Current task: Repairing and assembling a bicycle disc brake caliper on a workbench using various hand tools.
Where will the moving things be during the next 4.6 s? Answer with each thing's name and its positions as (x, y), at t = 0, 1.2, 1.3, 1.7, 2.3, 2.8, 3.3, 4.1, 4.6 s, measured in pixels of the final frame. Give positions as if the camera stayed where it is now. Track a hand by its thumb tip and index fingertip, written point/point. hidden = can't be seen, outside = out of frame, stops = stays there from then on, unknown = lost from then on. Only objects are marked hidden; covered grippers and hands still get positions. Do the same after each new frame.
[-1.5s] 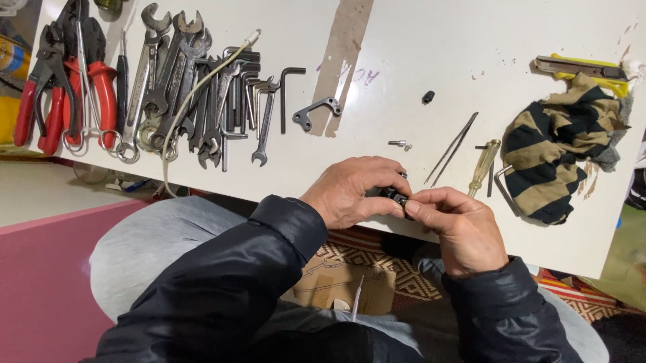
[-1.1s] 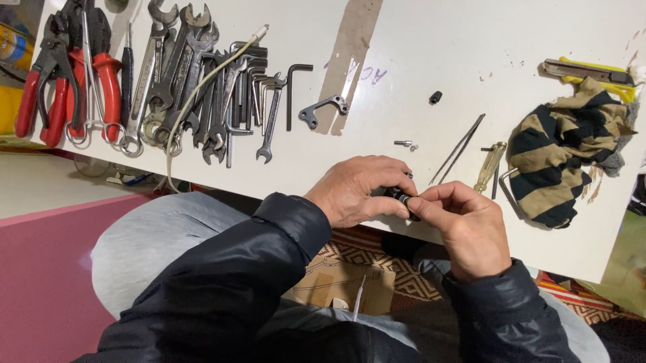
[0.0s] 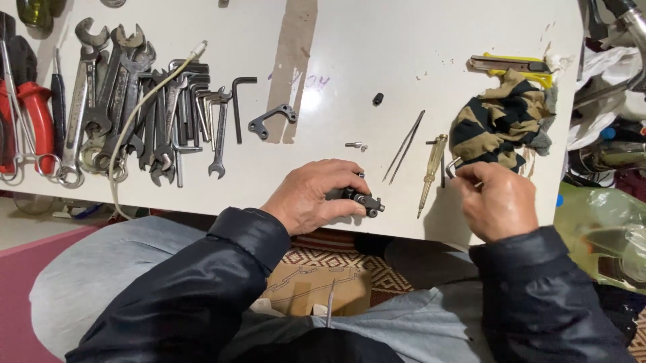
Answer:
black disc brake caliper: (360, 199) (360, 199) (359, 199) (360, 200) (358, 199) (353, 197) (350, 196) stops
black hex key: (442, 166) (449, 150) (448, 146) (451, 170) (394, 200) (377, 201) (384, 204) (380, 214) (369, 204)
right hand: (457, 178)/(458, 176) (457, 165)/(459, 170) (457, 163)/(463, 166) (460, 158)/(458, 148) (381, 207)/(382, 192) (369, 205)/(365, 196) (369, 201)/(370, 197) (364, 200)/(361, 195) (355, 198)/(370, 196)

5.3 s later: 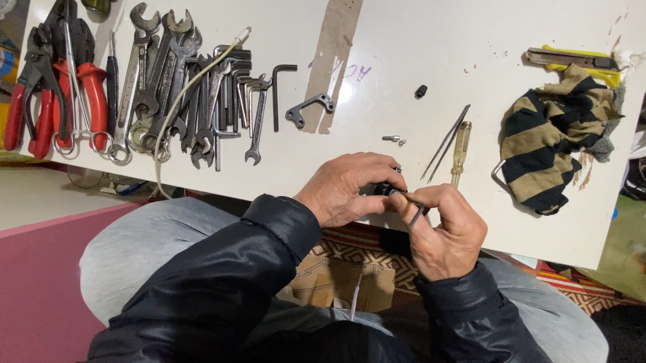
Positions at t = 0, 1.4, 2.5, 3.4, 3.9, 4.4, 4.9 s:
right hand: (397, 195)/(410, 193) (394, 192)/(400, 190) (401, 198)/(413, 191) (415, 207)/(419, 187) (439, 219)/(405, 197) (398, 236)/(412, 219) (438, 201)/(433, 200)

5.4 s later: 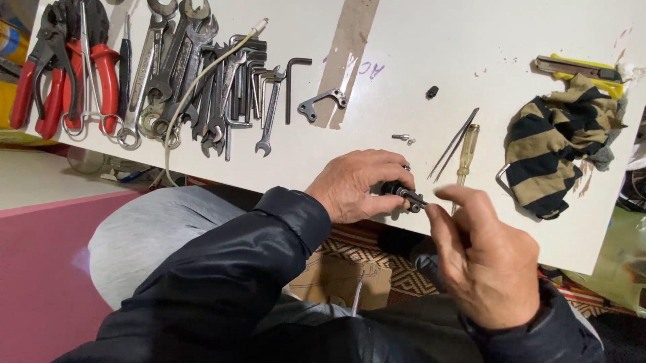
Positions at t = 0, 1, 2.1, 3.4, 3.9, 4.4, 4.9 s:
black disc brake caliper: (399, 192) (399, 192) (397, 191) (398, 193) (399, 189) (406, 184) (411, 166)
black hex key: (428, 206) (436, 204) (430, 212) (433, 205) (443, 189) (505, 165) hidden
left hand: (404, 202)/(410, 189) (401, 201)/(409, 186) (403, 201)/(409, 186) (401, 202)/(410, 189) (403, 201)/(412, 174) (406, 200)/(418, 165) (411, 186)/(419, 146)
right hand: (433, 215)/(440, 195) (451, 176)/(449, 182) (431, 238)/(418, 208) (432, 218)/(441, 190) (444, 194)/(465, 163) (496, 176)/(508, 149) (500, 165)/(505, 148)

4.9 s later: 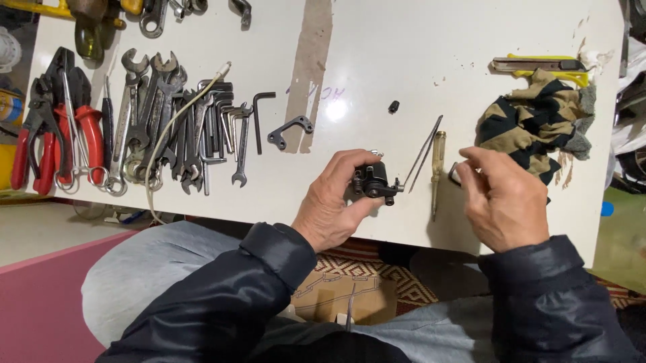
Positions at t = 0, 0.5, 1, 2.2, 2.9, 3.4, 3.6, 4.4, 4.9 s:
black disc brake caliper: (373, 182) (404, 165) (393, 191) (411, 153) (418, 147) (415, 146) (417, 150) (420, 157) (422, 158)
clear-handled tester screwdriver: (437, 171) (437, 171) (437, 171) (548, 137) (520, 187) (534, 179) (542, 181) (543, 185) (532, 188)
left hand: (376, 200)/(377, 162) (413, 190)/(402, 146) (398, 162)/(407, 178) (409, 161)/(412, 124) (422, 167)/(425, 128) (418, 163)/(419, 123) (418, 164)/(421, 128) (414, 168)/(432, 130) (425, 174)/(429, 138)
right hand: (462, 170)/(465, 153) (415, 182)/(408, 148) (416, 212)/(410, 155) (520, 137)/(525, 127) (489, 179)/(504, 168) (503, 181)/(520, 160) (511, 177)/(525, 161) (514, 183)/(523, 167) (495, 181)/(508, 169)

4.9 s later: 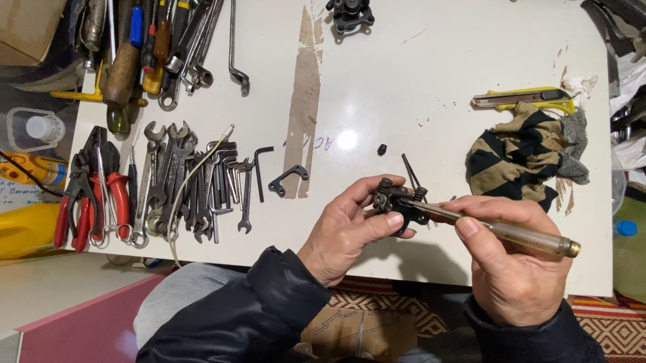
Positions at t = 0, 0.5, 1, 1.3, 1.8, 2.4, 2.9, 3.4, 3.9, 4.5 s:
black disc brake caliper: (398, 204) (384, 200) (391, 197) (400, 208) (396, 205) (385, 214) (382, 210) (385, 214) (386, 214) (384, 220)
clear-handled tester screwdriver: (500, 230) (465, 253) (464, 243) (485, 258) (490, 247) (489, 258) (496, 243) (497, 242) (489, 257) (492, 252)
left hand: (401, 219)/(404, 184) (397, 208)/(397, 186) (396, 211)/(396, 177) (404, 220)/(412, 188) (408, 227)/(398, 187) (401, 234)/(396, 191) (406, 234)/(388, 178) (415, 249)/(410, 185) (418, 233)/(418, 188) (421, 241)/(426, 200)
right hand: (464, 224)/(474, 213) (423, 236)/(435, 229) (431, 234)/(434, 221) (447, 241)/(452, 238) (454, 233)/(462, 224) (458, 240)/(475, 231) (478, 244)/(485, 224) (463, 232)/(473, 225) (435, 247)/(445, 241) (450, 248)/(460, 239)

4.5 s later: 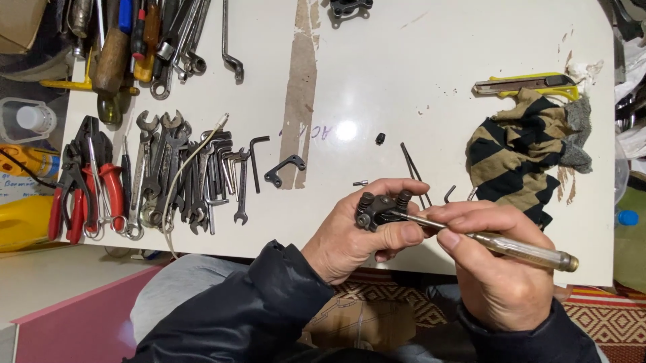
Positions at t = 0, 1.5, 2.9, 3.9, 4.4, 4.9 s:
black disc brake caliper: (382, 210) (381, 213) (395, 205) (387, 203) (388, 202) (387, 210)
clear-handled tester screwdriver: (492, 242) (492, 269) (510, 228) (458, 272) (465, 277) (454, 294)
left hand: (419, 231)/(424, 189) (417, 233)/(425, 203) (412, 230)/(395, 175) (416, 224)/(398, 192) (415, 225)/(401, 191) (403, 234)/(403, 203)
right hand: (448, 238)/(458, 228) (425, 246)/(437, 250) (473, 216)/(485, 205) (419, 236)/(421, 237) (421, 238)/(424, 241) (410, 262)/(412, 262)

